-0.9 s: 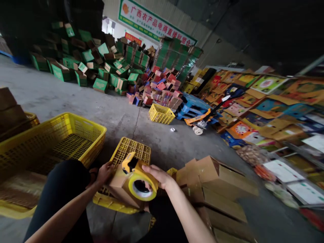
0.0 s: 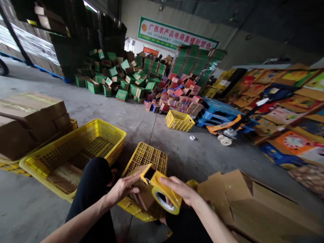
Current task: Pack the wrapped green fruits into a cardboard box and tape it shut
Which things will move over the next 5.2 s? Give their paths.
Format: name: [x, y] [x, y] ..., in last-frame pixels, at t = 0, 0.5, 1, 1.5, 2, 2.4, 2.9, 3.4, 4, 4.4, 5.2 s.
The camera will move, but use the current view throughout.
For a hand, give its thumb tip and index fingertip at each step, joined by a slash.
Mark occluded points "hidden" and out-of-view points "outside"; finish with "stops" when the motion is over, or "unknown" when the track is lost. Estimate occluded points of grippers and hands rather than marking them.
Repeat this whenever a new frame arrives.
small brown cardboard box: [142, 187] [143, 191] [142, 187] [142, 184] [141, 176] [142, 174] [140, 172] [141, 173] [140, 173] [142, 173] [146, 172]
yellow tape dispenser: [162, 190] [162, 191] [166, 187] [160, 178] [160, 172] [162, 172] [159, 170] [164, 177] [163, 179] [165, 177] [171, 181]
left hand: [139, 191]/[143, 175] [144, 196]/[151, 171] unknown
right hand: [159, 178]/[160, 186] [158, 182]/[160, 190] [161, 179]/[164, 189] [155, 172]/[160, 182] [155, 165]/[160, 175] [158, 164]/[161, 172] [159, 167]/[161, 175] [161, 173]/[164, 182] [160, 175]/[161, 180] [160, 174]/[165, 180] [168, 177]/[172, 185]

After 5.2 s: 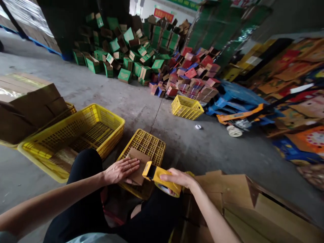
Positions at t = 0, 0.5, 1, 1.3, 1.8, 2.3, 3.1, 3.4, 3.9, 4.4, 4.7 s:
small brown cardboard box: [137, 167] [137, 168] [137, 166] [136, 167] [137, 167] [137, 167] [137, 178] [133, 179] stops
yellow tape dispenser: [162, 179] [162, 180] [166, 181] [164, 183] [166, 184] [163, 184] [158, 187] [136, 175] [134, 171] [141, 178] [141, 179]
left hand: [133, 183]/[141, 165] [141, 191]/[147, 165] [138, 186]/[146, 165] [137, 188]/[149, 170] [140, 192]/[149, 169] [139, 179]/[144, 162] [130, 159]/[135, 170] [122, 157]/[125, 154] [124, 168]/[127, 156] [123, 175]/[127, 159] [126, 186]/[131, 164]
right hand: [159, 176]/[163, 182] [158, 177]/[164, 183] [163, 180]/[168, 185] [160, 181]/[165, 187] [165, 183]/[168, 188] [159, 182]/[165, 188] [154, 182]/[158, 189] [133, 170]/[135, 178] [130, 167]/[131, 176] [139, 173]/[141, 182] [138, 174]/[140, 183]

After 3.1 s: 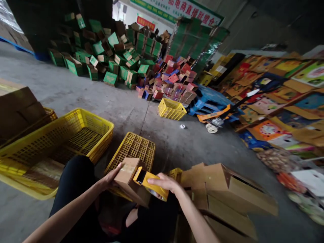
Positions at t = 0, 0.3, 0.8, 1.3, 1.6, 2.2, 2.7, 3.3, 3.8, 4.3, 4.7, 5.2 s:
small brown cardboard box: [131, 180] [126, 181] [125, 180] [125, 179] [126, 180] [128, 178] [127, 178] [127, 179] [127, 177] [127, 178] [122, 176] [118, 173]
yellow tape dispenser: [151, 184] [129, 176] [127, 173] [134, 179] [134, 180] [141, 184] [140, 185] [143, 187] [143, 187] [146, 190] [139, 188] [136, 184]
left hand: [122, 162]/[127, 172] [114, 160]/[116, 158] [116, 172]/[119, 160] [115, 179]/[119, 162] [119, 190]/[123, 167] [121, 192]/[124, 168] [126, 196]/[130, 172] [126, 199]/[131, 173] [127, 198]/[134, 174] [129, 202]/[136, 178] [120, 198]/[130, 176] [119, 197]/[127, 173]
right hand: [147, 180]/[152, 186] [126, 172]/[128, 180] [123, 170]/[125, 178] [132, 174]/[134, 182] [131, 175]/[134, 183] [136, 180]/[138, 187] [137, 181]/[139, 188] [140, 184]/[141, 190] [140, 184]/[143, 193] [143, 187]/[146, 193] [136, 184]/[139, 192] [134, 181]/[136, 188]

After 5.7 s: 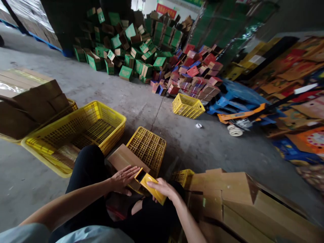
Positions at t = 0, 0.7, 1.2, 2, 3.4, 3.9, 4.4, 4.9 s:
small brown cardboard box: [128, 167] [127, 167] [127, 167] [126, 167] [128, 168] [137, 178] [139, 182] [135, 174]
yellow tape dispenser: [151, 186] [155, 191] [159, 194] [164, 201] [157, 197] [178, 207] [167, 199] [151, 185]
left hand: [132, 194]/[141, 172] [134, 199]/[142, 174] [135, 201]/[145, 176] [137, 205]/[146, 181] [123, 148]/[119, 151] [124, 153]/[124, 164] [127, 156]/[129, 158] [126, 190]/[138, 170]
right hand: [148, 181]/[149, 188] [152, 186]/[153, 193] [154, 190]/[156, 197] [161, 198]/[164, 206] [152, 192]/[154, 200] [170, 202]/[179, 212] [160, 195]/[168, 206] [149, 182]/[153, 191]

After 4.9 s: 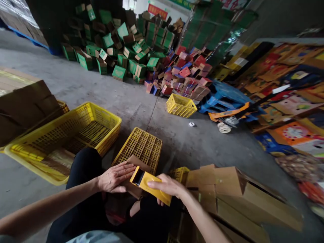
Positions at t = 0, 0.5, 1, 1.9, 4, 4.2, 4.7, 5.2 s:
yellow tape dispenser: [151, 186] [152, 188] [153, 189] [163, 197] [161, 198] [163, 194] [134, 169] [138, 172]
left hand: [126, 193]/[136, 172] [123, 189]/[134, 169] [128, 202]/[139, 172] [130, 209]/[145, 176] [127, 158]/[127, 164] [127, 159]/[132, 165] [121, 156]/[124, 152] [126, 172]/[128, 156]
right hand: [149, 182]/[153, 191] [151, 185]/[154, 193] [153, 188]/[155, 196] [162, 196]/[164, 201] [157, 194]/[160, 201] [158, 191]/[162, 197] [130, 165]/[132, 175] [135, 167]/[137, 176]

